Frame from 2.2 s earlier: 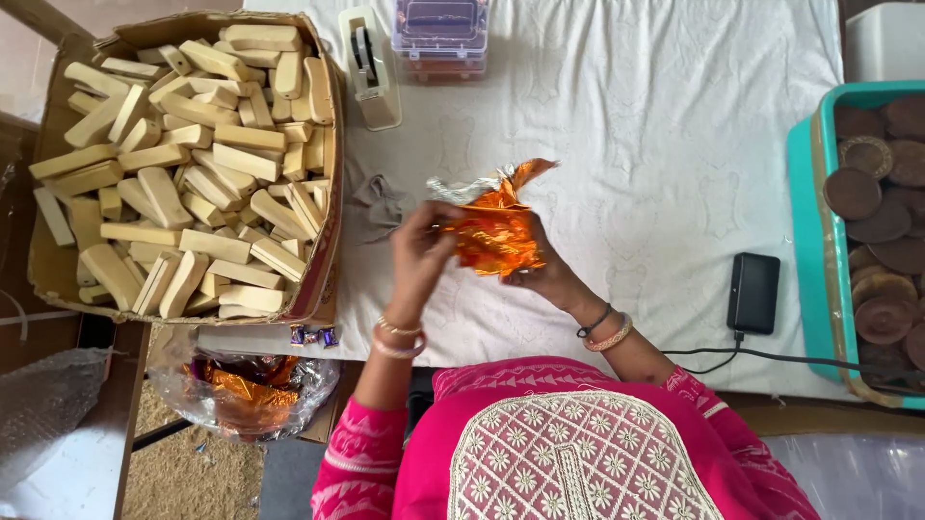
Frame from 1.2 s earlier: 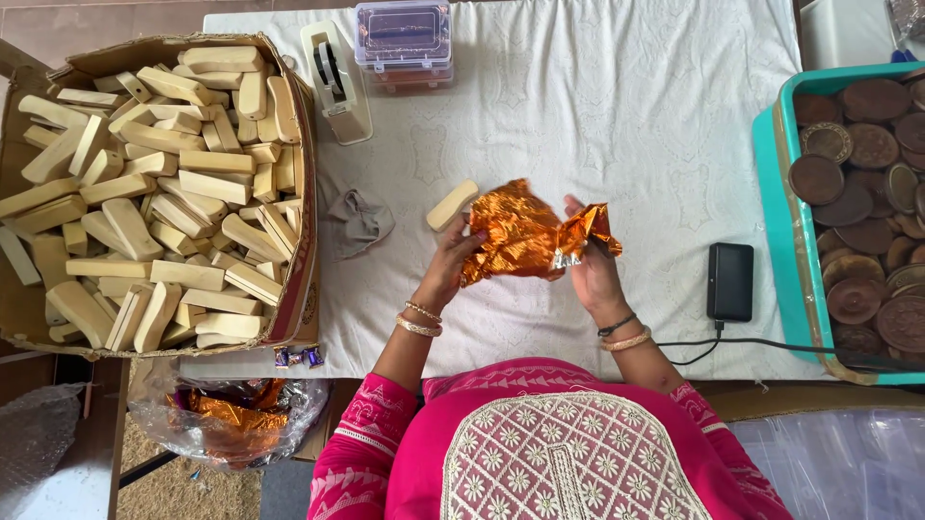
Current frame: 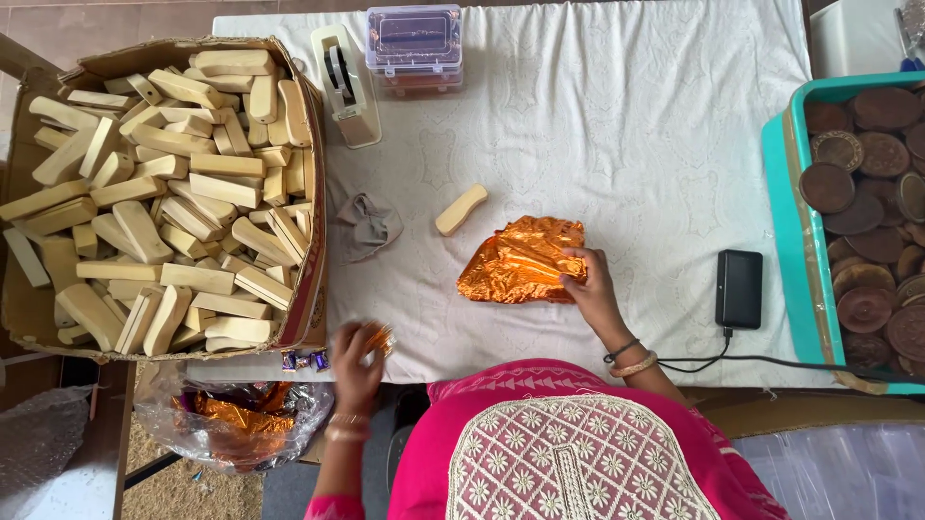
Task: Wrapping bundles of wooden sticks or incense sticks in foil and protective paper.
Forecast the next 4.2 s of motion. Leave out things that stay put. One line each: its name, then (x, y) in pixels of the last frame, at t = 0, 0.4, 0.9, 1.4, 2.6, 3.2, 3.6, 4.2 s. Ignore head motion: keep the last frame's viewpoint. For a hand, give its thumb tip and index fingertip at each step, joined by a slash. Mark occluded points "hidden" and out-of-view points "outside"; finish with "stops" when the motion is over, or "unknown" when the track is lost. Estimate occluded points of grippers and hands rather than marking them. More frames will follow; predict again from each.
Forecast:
orange and silver foil sheet: (523, 261) (549, 256) (575, 254) (592, 175) (536, 248) (531, 249) stops
left hand: (377, 344)/(373, 327) (303, 410)/(273, 404) (326, 433)/(321, 427) (298, 411)/(295, 417) (517, 295)/(516, 224) (517, 308)/(527, 256) (514, 319)/(526, 263) (516, 318)/(525, 262)
right hand: (558, 275)/(563, 250) (585, 277)/(588, 248) (607, 278)/(614, 249) (586, 242)/(565, 220) (553, 265)/(571, 204) (526, 232)/(517, 199) (514, 239)/(502, 229) (507, 230)/(492, 208)

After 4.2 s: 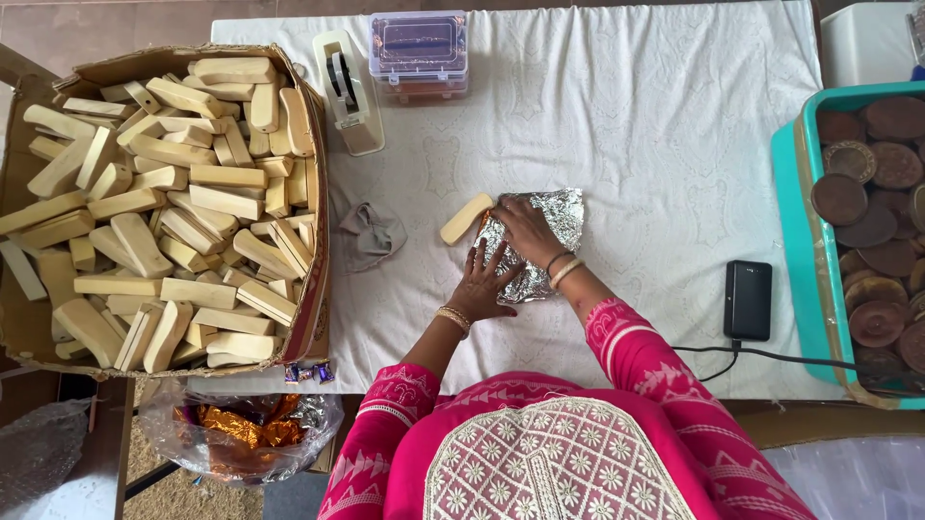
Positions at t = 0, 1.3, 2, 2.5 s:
pale wooden block: (465, 218) (469, 208) (507, 218) (505, 228)
left hand: (516, 319)/(526, 262) (471, 227)/(460, 207) (487, 238)/(497, 209) (487, 244)/(496, 218)
right hand: (508, 230)/(493, 208) (543, 278)/(537, 236) (530, 262)/(525, 235) (521, 274)/(521, 233)

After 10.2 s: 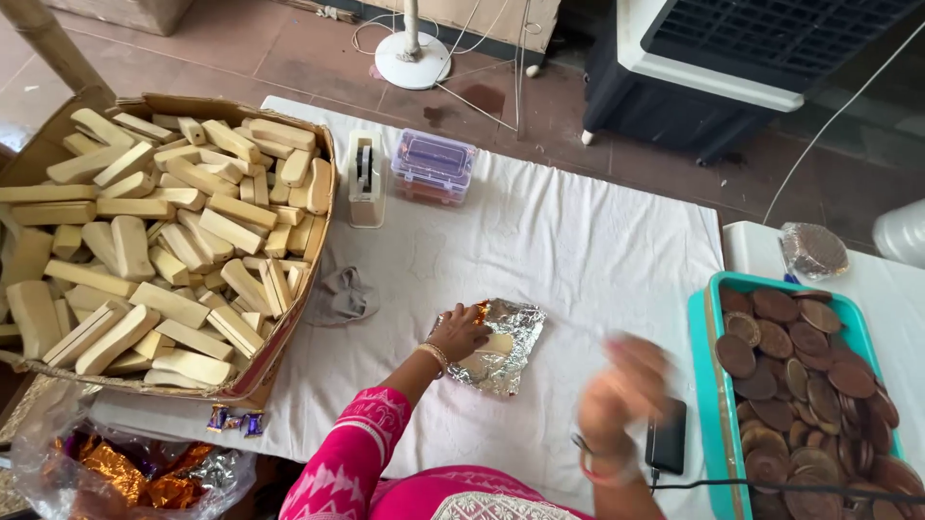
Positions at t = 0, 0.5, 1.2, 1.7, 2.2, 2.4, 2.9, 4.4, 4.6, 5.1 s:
left hand: (487, 341)/(487, 333) (453, 314)/(456, 296) (470, 343)/(475, 317) (467, 346)/(473, 328) (468, 343)/(475, 321) (469, 343)/(473, 322) (486, 334)/(489, 298) (474, 312)/(483, 309) (475, 318)/(477, 316) (475, 342)/(479, 315)
right hand: (594, 367)/(598, 355) (492, 363)/(494, 334) (497, 355)/(504, 330) (505, 330)/(512, 316) (499, 330)/(505, 325) (497, 343)/(501, 335) (502, 352)/(504, 336) (508, 356)/(517, 337) (501, 353)/(505, 321) (495, 352)/(500, 326)

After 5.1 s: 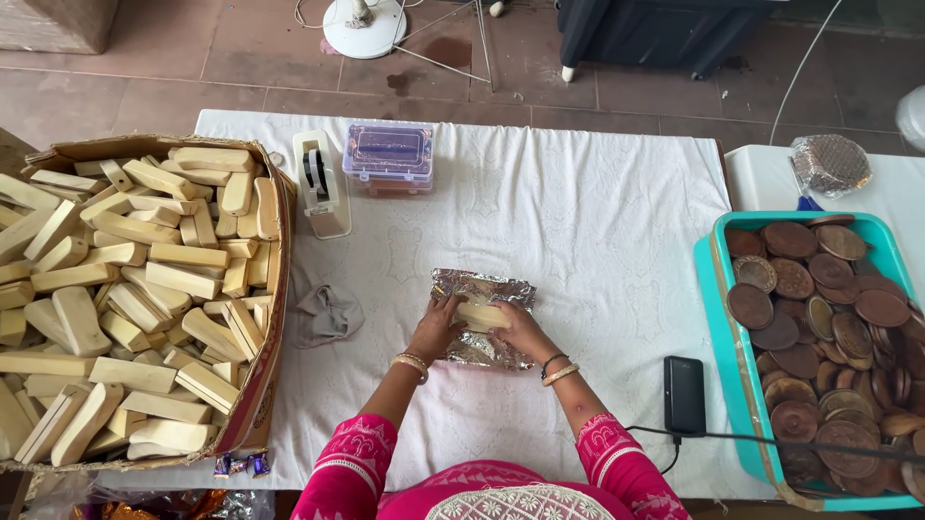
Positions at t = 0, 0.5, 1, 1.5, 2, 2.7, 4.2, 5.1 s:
orange and silver foil sheet: (483, 319) (482, 328) (478, 326) (476, 330) (478, 336) (478, 338) (479, 317) (477, 314)
left hand: (466, 327)/(465, 299) (466, 326)/(467, 295) (463, 327)/(466, 297) (461, 327)/(465, 295) (464, 324)/(456, 300) (447, 334)/(451, 324) (470, 331)/(471, 319) (460, 324)/(486, 307)
right hand: (489, 332)/(491, 304) (495, 329)/(494, 297) (489, 321)/(497, 298) (489, 300)/(490, 291) (496, 337)/(487, 321) (500, 334)/(492, 326) (493, 306)/(498, 304) (491, 307)/(495, 302)

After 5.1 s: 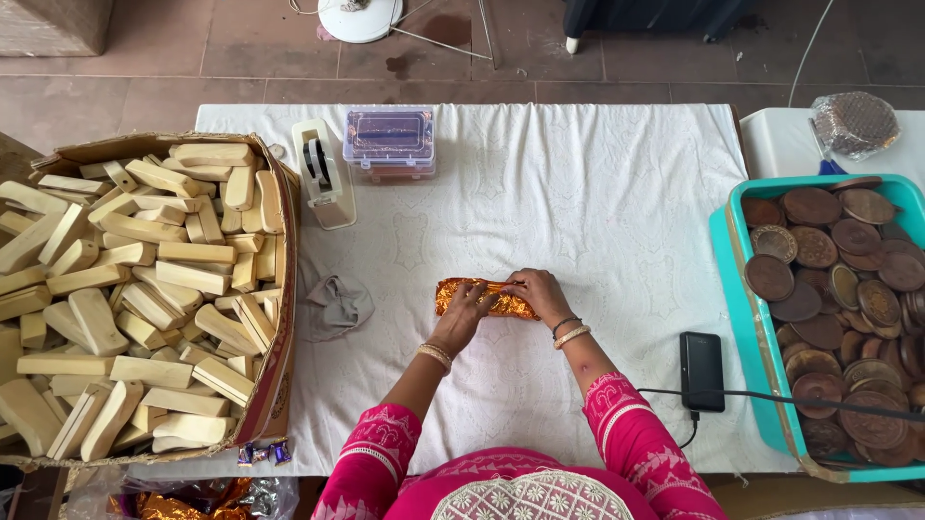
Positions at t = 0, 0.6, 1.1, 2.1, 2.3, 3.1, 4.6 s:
orange and silver foil sheet: (488, 299) (491, 301) (497, 303) (500, 308) (508, 313) (517, 309) (498, 271)
left hand: (472, 309)/(497, 291) (485, 314)/(492, 288) (481, 320)/(485, 291) (483, 328)/(493, 296) (492, 331)/(503, 300) (497, 301)/(493, 288) (479, 260)/(472, 259)
right hand: (503, 291)/(506, 286) (500, 320)/(501, 288) (516, 318)/(509, 288) (523, 298)/(515, 292) (520, 300)/(519, 297) (541, 302)/(538, 293) (518, 265)/(519, 263)

